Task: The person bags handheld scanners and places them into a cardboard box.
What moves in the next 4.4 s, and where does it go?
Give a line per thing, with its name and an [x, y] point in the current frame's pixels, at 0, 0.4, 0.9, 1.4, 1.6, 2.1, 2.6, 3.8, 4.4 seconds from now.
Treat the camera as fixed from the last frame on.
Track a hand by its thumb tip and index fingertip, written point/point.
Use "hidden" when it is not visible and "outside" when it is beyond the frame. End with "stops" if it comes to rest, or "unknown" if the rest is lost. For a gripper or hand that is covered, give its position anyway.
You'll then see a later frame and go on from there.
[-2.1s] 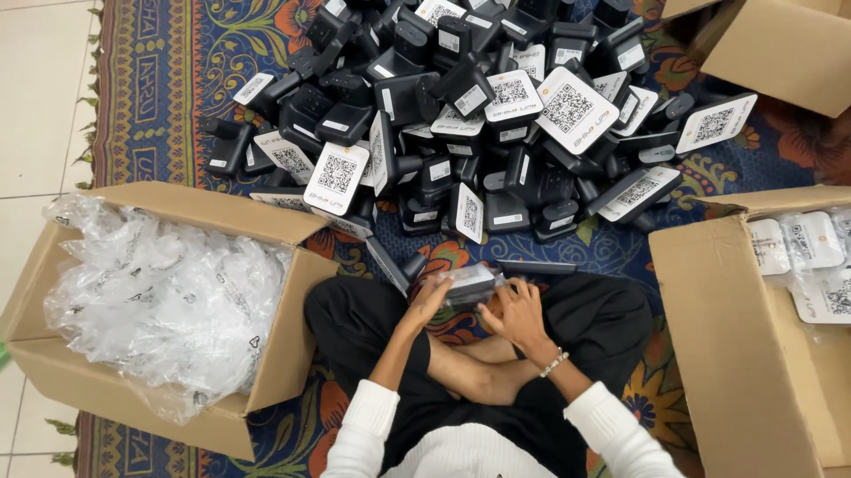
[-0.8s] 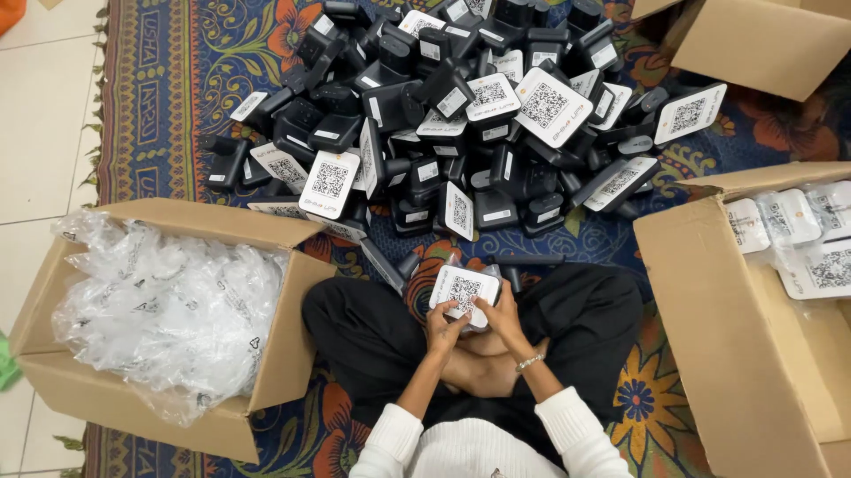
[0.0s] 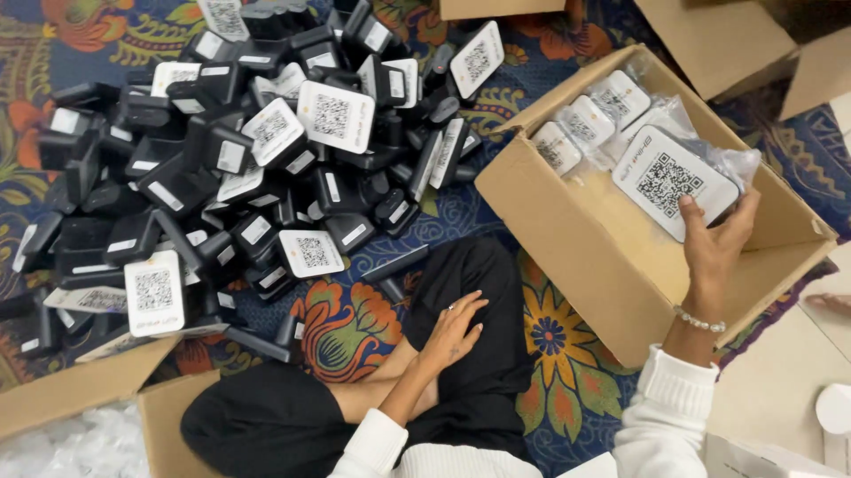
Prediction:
bagged black scanner with white QR face: [672, 183] [629, 182] [621, 166] [627, 178] stops
black scanner with white QR face: [395, 264] [395, 264] [395, 264] [395, 264] [395, 268] [374, 314] [349, 297] [356, 290] [356, 290]
left hand: [479, 326]/[483, 301] [500, 327]/[505, 288] [503, 323]/[507, 284] [499, 334]/[503, 299] [468, 342]/[469, 318] [373, 322]/[336, 293] [347, 309]/[332, 299] outside [139, 437]/[143, 425]
right hand: [685, 198]/[728, 176] [634, 179]/[651, 154] [624, 158]/[644, 129] [464, 229]/[449, 196] [428, 265]/[410, 252] [383, 300]/[355, 306] [378, 294]/[342, 309] [263, 461]/[245, 459] [265, 464]/[248, 460]

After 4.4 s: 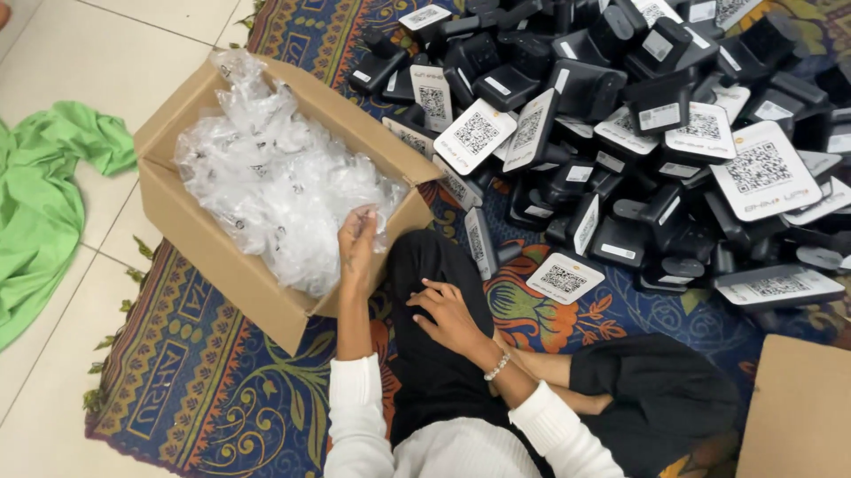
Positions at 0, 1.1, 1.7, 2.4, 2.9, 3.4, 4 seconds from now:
clear plastic bag: [364, 231] [512, 298] [548, 291] [554, 310] [568, 320] [535, 313] [518, 316]
left hand: [373, 214]/[376, 208] [495, 270]/[495, 260] [476, 255]/[483, 254] [556, 340]/[576, 335] [535, 299]/[539, 292] [530, 260]/[528, 256] [529, 264]/[525, 262]
right hand: [416, 320]/[410, 305] [497, 355]/[531, 305] [616, 326]/[609, 318] [613, 322]/[609, 313] [621, 324]/[633, 308] [583, 346]/[604, 302] [600, 338]/[590, 342]

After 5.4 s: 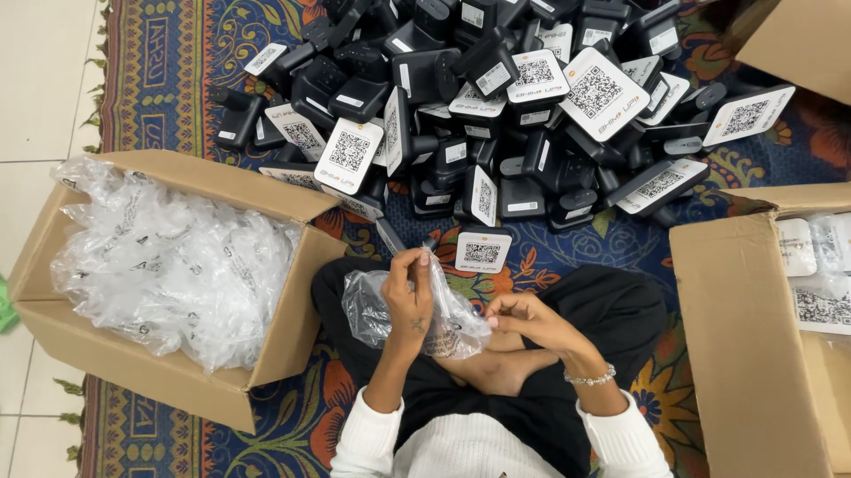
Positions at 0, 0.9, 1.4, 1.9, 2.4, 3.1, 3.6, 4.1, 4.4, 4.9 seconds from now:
clear plastic bag: [423, 311] [417, 311] [425, 314] [421, 315] [451, 325] [448, 337] [456, 305] [443, 336] [468, 276] [450, 222]
left hand: [426, 257]/[423, 255] [394, 272]/[386, 268] [381, 283]/[384, 260] [414, 282]/[398, 260] [436, 287]/[431, 266] [443, 286]/[441, 270] [400, 271]/[404, 250] [509, 274]/[508, 265] [455, 193]/[458, 188] [406, 137]/[421, 138]
right hand: [491, 324]/[489, 325] [495, 289]/[491, 281] [522, 275]/[519, 271] [491, 307]/[490, 303] [503, 295]/[503, 285] [502, 298]/[502, 286] [516, 275]/[519, 264] [524, 270]/[530, 249] [502, 314]/[497, 288] [487, 294]/[511, 258]

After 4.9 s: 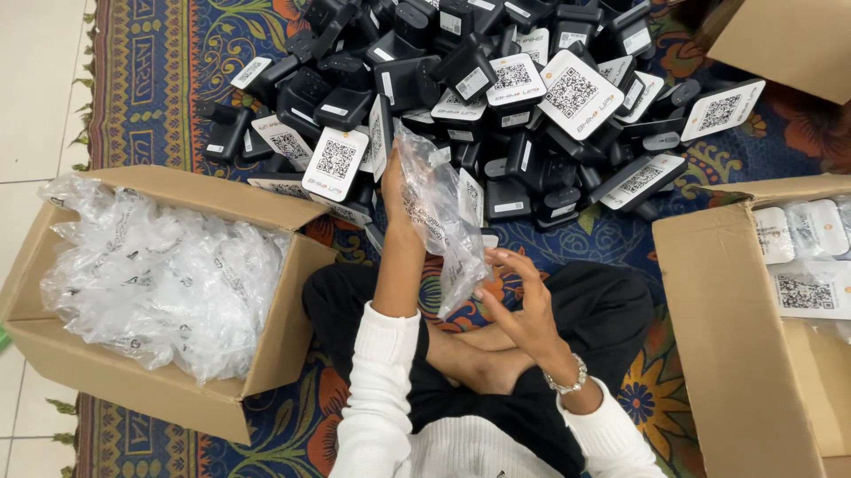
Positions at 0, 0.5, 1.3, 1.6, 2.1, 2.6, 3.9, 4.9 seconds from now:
clear plastic bag: [441, 223] [492, 245] [477, 185] [478, 202] [461, 204] [462, 206] [468, 222] [451, 238]
left hand: [396, 142]/[410, 142] [384, 177]/[387, 178] [420, 205]/[409, 175] [418, 204]/[418, 198] [388, 204]/[392, 194] [392, 210]/[393, 194] [394, 223]/[396, 226] [388, 240]/[383, 235]
right hand: [479, 291]/[500, 254] [602, 226]/[611, 221] [549, 177]/[542, 175] [545, 210]/[533, 204] [561, 230]/[555, 226] [520, 236]/[523, 231] [542, 256]/[541, 254] [530, 257]/[525, 254]

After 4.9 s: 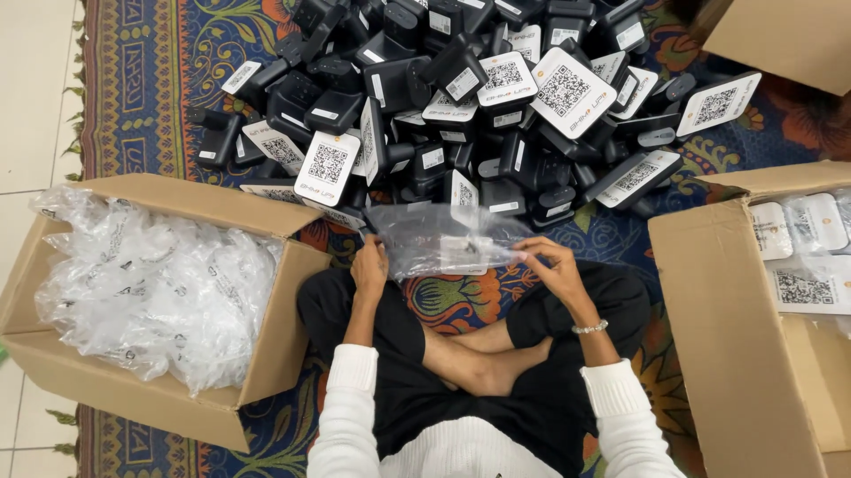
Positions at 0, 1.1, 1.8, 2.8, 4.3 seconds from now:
black scanner with white QR face: [464, 255] [464, 255] [464, 255] [463, 264] [505, 260]
clear plastic bag: [444, 240] [394, 252] [364, 288] [365, 261] [456, 234]
left hand: [381, 244]/[376, 239] [454, 279]/[425, 266] [434, 287]/[429, 271] [424, 245]/[422, 232] [506, 309]/[527, 270]
right hand: [524, 257]/[520, 254] [479, 301]/[488, 293] [447, 343]/[444, 332] [467, 259]/[468, 237] [541, 269]/[534, 256]

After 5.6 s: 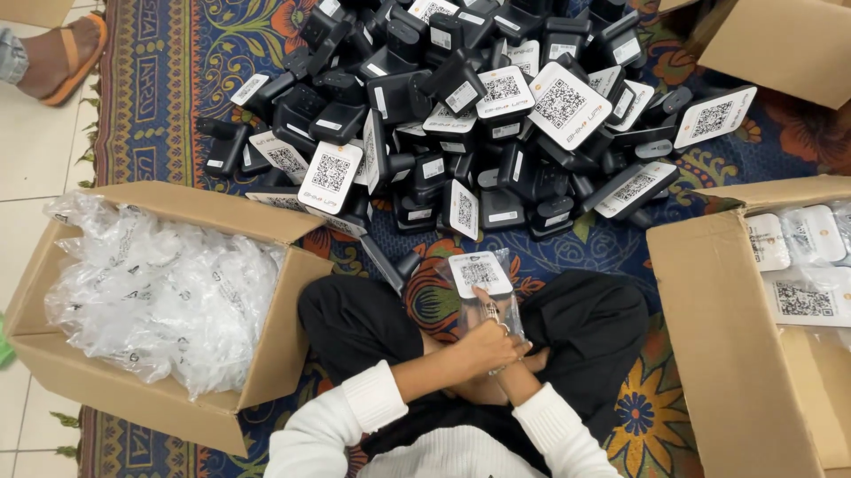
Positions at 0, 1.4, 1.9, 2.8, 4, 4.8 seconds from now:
black scanner with white QR face: [479, 275] [481, 263] [479, 267] [476, 261] [498, 276] [694, 290]
clear plastic bag: [485, 299] [481, 275] [479, 272] [478, 265] [501, 272] [703, 288]
left hand: [510, 350]/[526, 340] [447, 284]/[446, 278] [451, 270]/[456, 272] [463, 272]/[452, 262] [491, 290]/[475, 262] [656, 299]/[645, 267]
right hand: [472, 308]/[478, 292] [517, 285]/[516, 272] [509, 272]/[513, 250] [494, 286]/[500, 264] [524, 293]/[530, 281] [731, 319]/[741, 308]

